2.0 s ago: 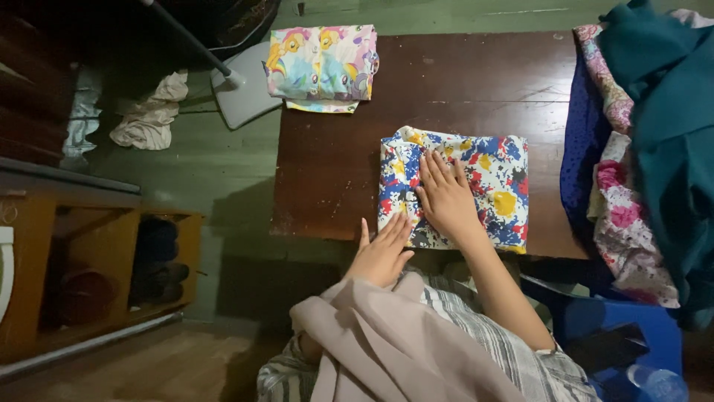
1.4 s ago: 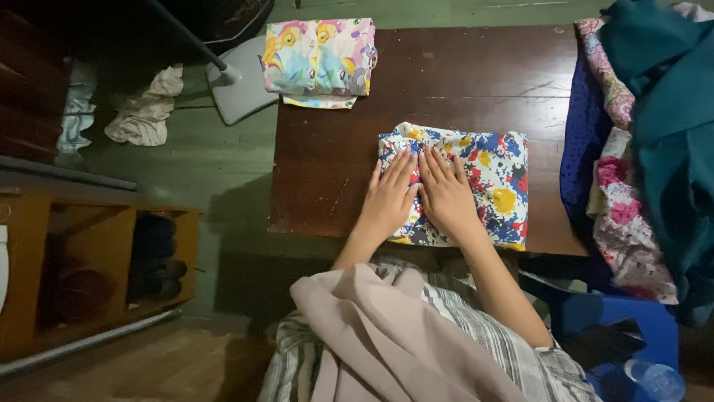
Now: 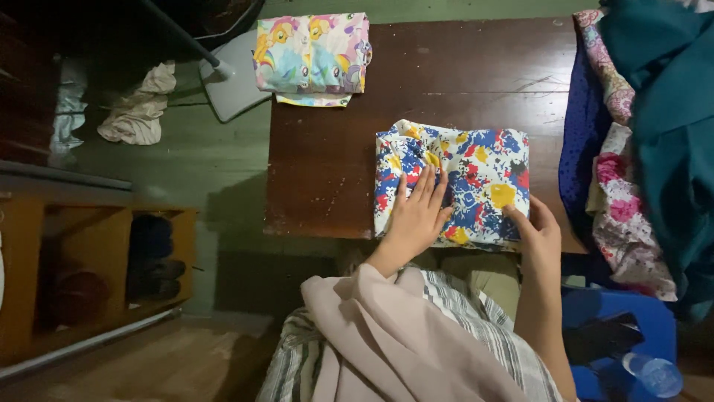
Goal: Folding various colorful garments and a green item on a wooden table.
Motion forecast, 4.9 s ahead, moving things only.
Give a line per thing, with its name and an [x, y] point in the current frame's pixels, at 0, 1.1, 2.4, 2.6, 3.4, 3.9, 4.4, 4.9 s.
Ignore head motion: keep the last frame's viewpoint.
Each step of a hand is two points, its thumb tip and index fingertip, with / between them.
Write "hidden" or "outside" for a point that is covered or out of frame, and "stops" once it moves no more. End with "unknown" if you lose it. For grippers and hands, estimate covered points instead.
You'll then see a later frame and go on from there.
multicolor paint-splatter garment: [452, 186] [437, 177] [427, 183] stops
left hand: [451, 209]/[442, 172] [416, 174]/[422, 156] [403, 162]/[380, 137] [413, 171]/[397, 141] [444, 207]/[425, 164] [433, 206]/[401, 162] [463, 222]/[401, 163] [462, 221]/[401, 164]
right hand: [509, 209]/[521, 193] [418, 230]/[441, 184] [385, 241]/[399, 199] [394, 236]/[396, 202] [434, 219]/[432, 185] [418, 205]/[414, 163] [415, 143]/[411, 112] [432, 105]/[435, 71]

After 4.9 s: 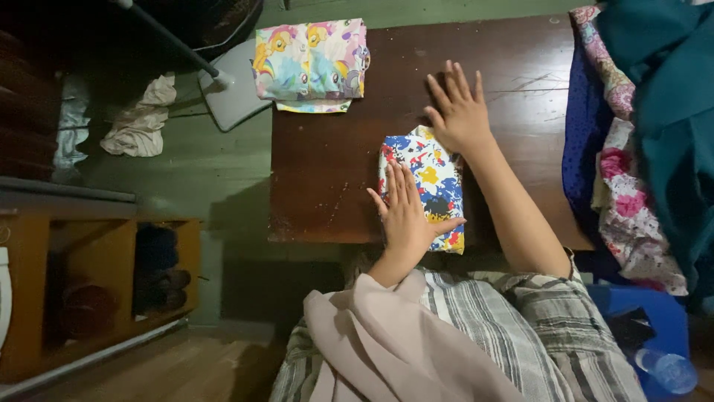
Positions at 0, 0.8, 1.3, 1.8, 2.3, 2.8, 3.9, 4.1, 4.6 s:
left hand: [462, 224]/[399, 168] [447, 218]/[403, 170] [387, 196]/[363, 170] [430, 191]/[440, 159] [438, 184]/[446, 148] [414, 147]/[406, 138] [402, 160]/[390, 134] [426, 211]/[400, 173] [433, 223]/[411, 180]
right hand: [428, 109]/[429, 75] [427, 195]/[417, 167] [437, 186]/[436, 152] [404, 225]/[410, 193] [404, 252]/[412, 213] [461, 158]/[467, 135] [467, 137]/[464, 118] [438, 176]/[428, 150] [443, 158]/[446, 131]

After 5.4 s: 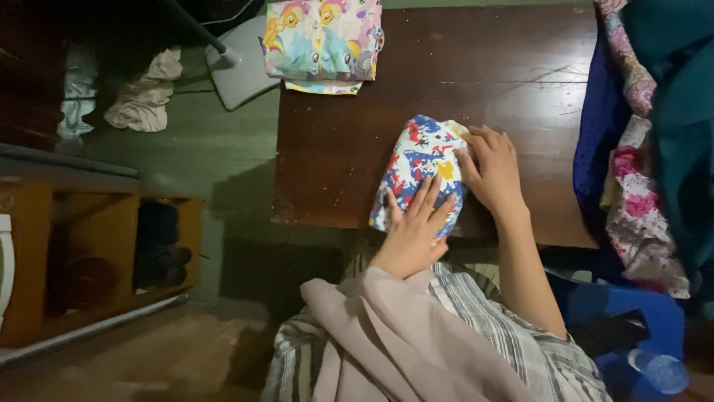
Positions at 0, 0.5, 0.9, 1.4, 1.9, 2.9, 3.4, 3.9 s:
multicolor paint-splatter garment: [422, 179] [422, 163] [422, 164] [421, 165] [421, 163] [426, 162] [422, 166] [423, 167]
left hand: [443, 241]/[452, 197] [366, 190]/[342, 156] [365, 171]/[362, 174] [363, 167]/[361, 172] [363, 165]/[360, 169] [367, 162]/[354, 149] [394, 145]/[372, 116] [354, 168]/[336, 159]
right hand: [459, 154]/[465, 135] [467, 182]/[485, 179] [475, 174]/[477, 180] [471, 174]/[476, 177] [474, 171]/[477, 177] [481, 173]/[500, 148] [437, 151]/[455, 121] [484, 153]/[511, 133]

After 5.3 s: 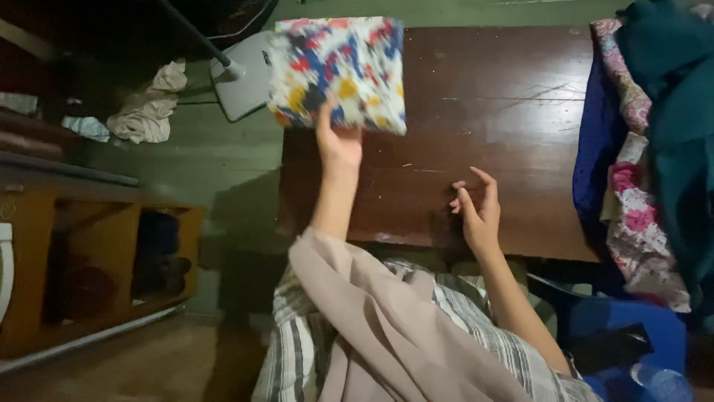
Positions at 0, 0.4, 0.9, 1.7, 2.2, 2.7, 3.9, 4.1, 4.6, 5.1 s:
multicolor paint-splatter garment: [337, 75] [316, 36] [325, 37] [330, 41] stops
teal green garment: [681, 143] [681, 143] [681, 143] [681, 143] [681, 143] hidden [550, 169] [543, 171] [517, 178] [516, 180]
left hand: [331, 103]/[330, 94] [314, 47]/[314, 41] [318, 46]/[321, 35] [393, 122]/[390, 118] [450, 191]/[452, 183] [449, 193]/[450, 186] [424, 178]/[423, 162] [415, 168]/[416, 160] [388, 142]/[383, 124] [352, 109]/[351, 99]
right hand: [462, 191]/[473, 168] [459, 192]/[467, 172] [457, 191]/[465, 172] [456, 191]/[463, 172] [610, 163]/[627, 152] unknown

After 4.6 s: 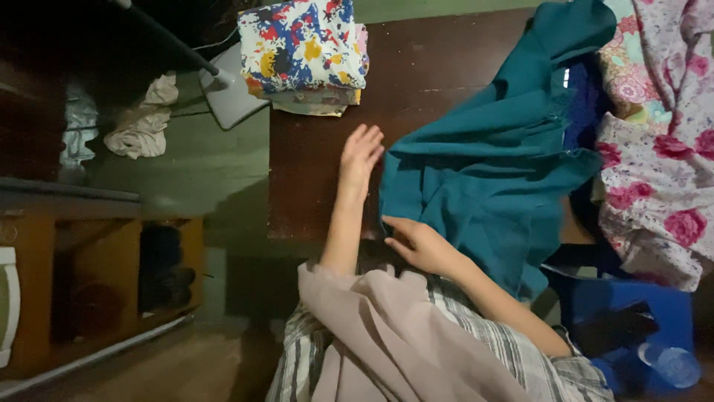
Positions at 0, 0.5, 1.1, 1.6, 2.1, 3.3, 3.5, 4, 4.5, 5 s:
teal green garment: [496, 168] [496, 170] [495, 166] [466, 179] [448, 181] [395, 184] [394, 187] [441, 186] [461, 181] [452, 179]
left hand: [372, 142]/[366, 124] [334, 112]/[333, 102] [446, 215]/[456, 196] [402, 176]/[392, 152] [329, 171]/[310, 138] [246, 189]/[226, 187] [312, 189]/[304, 177] [379, 363]/[398, 355] [281, 252]/[284, 226] [195, 286]/[197, 275]
right hand: [389, 245]/[384, 218] [389, 240]/[383, 221] [394, 254]/[384, 241] [388, 276]/[373, 262] [405, 275]/[393, 260] [494, 241]/[520, 238] [491, 251]/[508, 241] [586, 180]/[593, 183] [547, 165]/[559, 162] [546, 169]/[557, 166]

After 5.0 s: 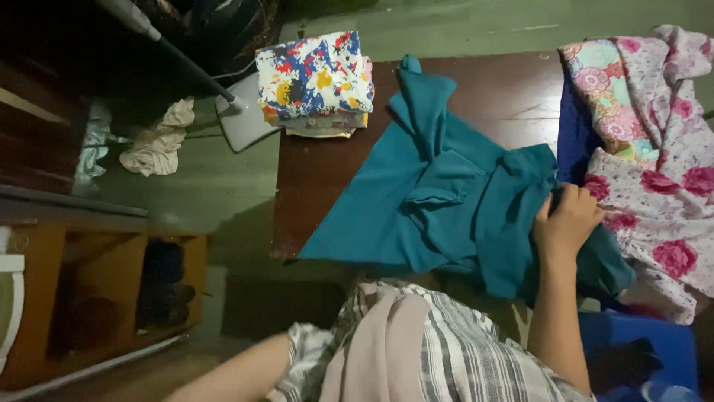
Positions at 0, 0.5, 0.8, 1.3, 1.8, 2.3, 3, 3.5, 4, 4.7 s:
teal green garment: [457, 203] [457, 204] [458, 205] [456, 205] [442, 205] [440, 205] [447, 217] [444, 212] [464, 211] [468, 205]
left hand: [201, 297]/[204, 285] [220, 376]/[218, 369] [244, 377]/[225, 381] [390, 232]/[396, 211] [361, 213]/[356, 189] [363, 214]/[342, 187] [374, 221]/[377, 211] [435, 267]/[447, 247] [302, 232]/[264, 227] [332, 269]/[330, 272]
right hand: [550, 198]/[560, 196] [552, 199]/[563, 198] [553, 203]/[564, 200] [553, 206]/[562, 200] [495, 223]/[521, 201] [518, 240]/[523, 232] [552, 293]/[556, 274] [550, 283]/[537, 247] unknown

